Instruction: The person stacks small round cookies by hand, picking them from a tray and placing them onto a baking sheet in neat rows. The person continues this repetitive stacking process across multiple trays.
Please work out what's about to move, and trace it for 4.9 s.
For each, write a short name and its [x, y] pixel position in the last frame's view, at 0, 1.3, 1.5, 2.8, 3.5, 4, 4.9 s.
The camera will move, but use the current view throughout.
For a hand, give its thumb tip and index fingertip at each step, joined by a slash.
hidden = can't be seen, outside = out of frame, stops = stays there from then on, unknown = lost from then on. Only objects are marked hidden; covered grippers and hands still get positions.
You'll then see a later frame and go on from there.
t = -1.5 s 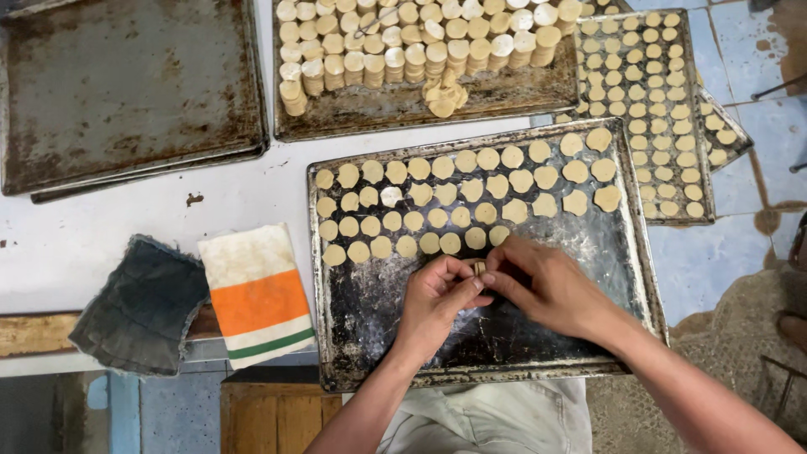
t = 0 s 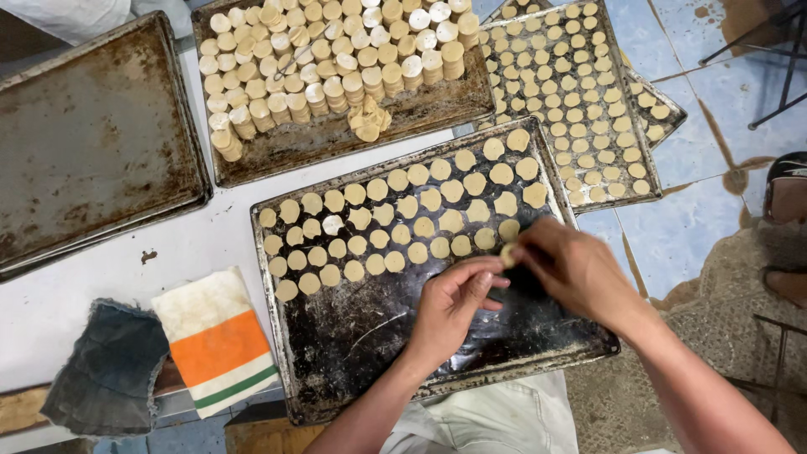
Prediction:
stack of dough rounds: [227, 145] [279, 169] [408, 262] [419, 325] [282, 372] [291, 366] [320, 355]
left hand: [489, 277]/[504, 265] [294, 173]/[271, 156] [420, 270]/[423, 248] [431, 334]/[434, 309] [283, 379]/[292, 370] [303, 371]/[299, 338] [331, 362]/[328, 334]
right hand: [520, 257]/[524, 249] [526, 268]/[542, 262] [472, 309]/[475, 287] [448, 332]/[451, 328] [300, 322]/[308, 315] [332, 333]/[349, 322] [343, 322]/[355, 315]

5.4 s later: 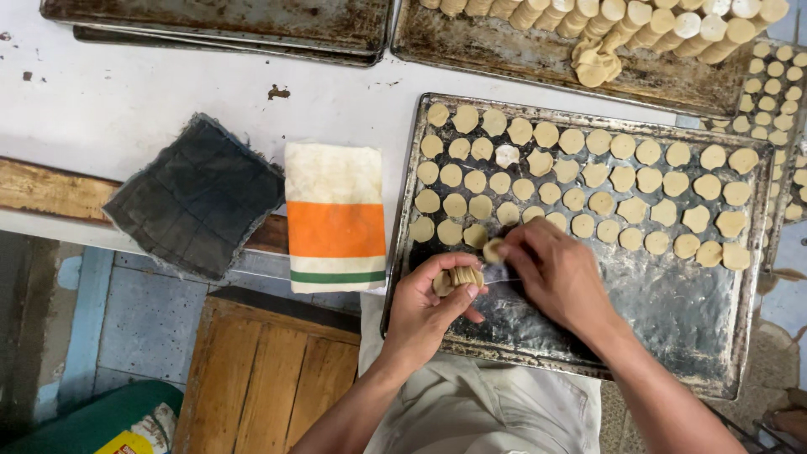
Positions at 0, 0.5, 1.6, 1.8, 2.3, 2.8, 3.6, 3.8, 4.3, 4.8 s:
stack of dough rounds: [462, 277] [490, 280] [555, 285] [573, 288] [592, 297] [622, 303] [634, 308] [635, 307] [639, 310] [641, 313]
flat dough round: hidden hidden hidden hidden [650, 279] [680, 270] stops
flat dough round: hidden hidden hidden hidden hidden hidden hidden [725, 280] [721, 306] [666, 310]
left hand: [473, 286]/[478, 265] [500, 287]/[508, 262] [561, 297]/[571, 270] [578, 298]/[588, 271] [589, 306]/[584, 306] [606, 303]/[613, 306] [624, 310]/[630, 314] [627, 308]/[632, 313] [631, 313]/[636, 316] [632, 318]/[642, 316]
right hand: [499, 253]/[508, 247] [522, 277]/[534, 269] [603, 273]/[613, 270] [608, 294]/[607, 286] [653, 281]/[655, 280] [674, 285]/[685, 286] [702, 292]/[704, 288] [716, 285]/[724, 284] [706, 302]/[706, 304] [663, 316]/[655, 317]

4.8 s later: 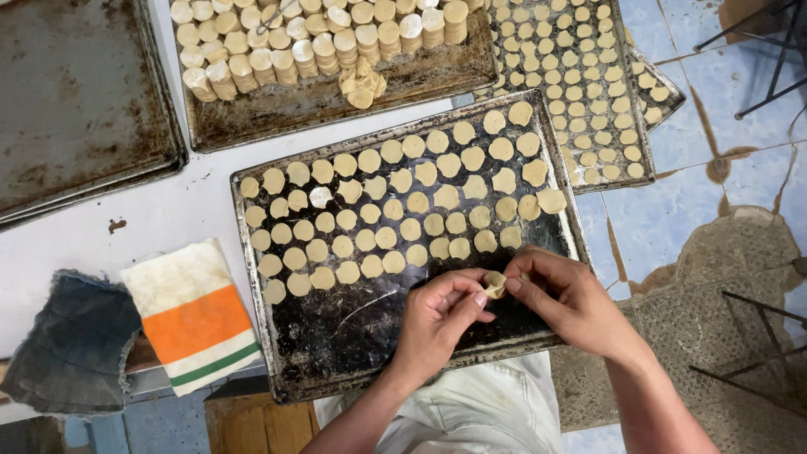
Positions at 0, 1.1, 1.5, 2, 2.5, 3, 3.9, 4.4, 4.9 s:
metal tray of stacked dough rounds: [332, 48] [332, 48] [332, 48] [332, 48] [332, 48] [332, 48] [332, 48] [305, 13] [304, 80]
stack of dough rounds: [199, 84] [199, 84] [199, 84] [199, 84] [199, 84] [199, 84] [201, 87] [206, 97] [291, 305]
flat dough round: [497, 280] [530, 236] [530, 236] [530, 236] [530, 236] hidden hidden hidden hidden
flat dough round: hidden hidden [541, 284] [519, 256] [557, 231] [544, 231] stops
left hand: [481, 296]/[491, 290] [488, 299]/[497, 297] [477, 296]/[488, 259] [487, 302]/[487, 249] [537, 320]/[550, 288] [376, 296]/[382, 260] [224, 92]/[193, 71] [227, 98]/[216, 93] [289, 314]/[298, 281]
right hand: [510, 282]/[511, 284] [513, 289]/[517, 261] [550, 270]/[536, 265] [532, 269]/[531, 266] [565, 217]/[572, 213] [494, 286]/[483, 275] [501, 58]/[516, 30] [495, 31]/[498, 34] [499, 115]/[506, 110]

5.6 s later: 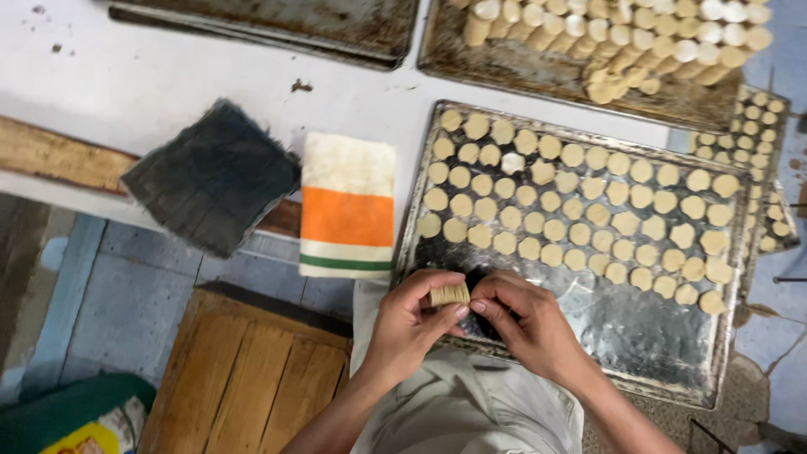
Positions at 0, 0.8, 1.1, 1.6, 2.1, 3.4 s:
stack of dough rounds: [449, 294] [394, 293] [393, 294] [420, 297] [437, 303] [489, 309]
left hand: [460, 305]/[463, 278] [407, 306]/[406, 277] [403, 308]/[405, 279] [429, 309]/[432, 280] [446, 314]/[449, 287] [505, 324]/[512, 297]
right hand: [476, 302]/[479, 301] [419, 301]/[419, 297] [437, 269]/[447, 267] [447, 299]/[457, 294] [470, 288]/[481, 285] [550, 296]/[557, 295]

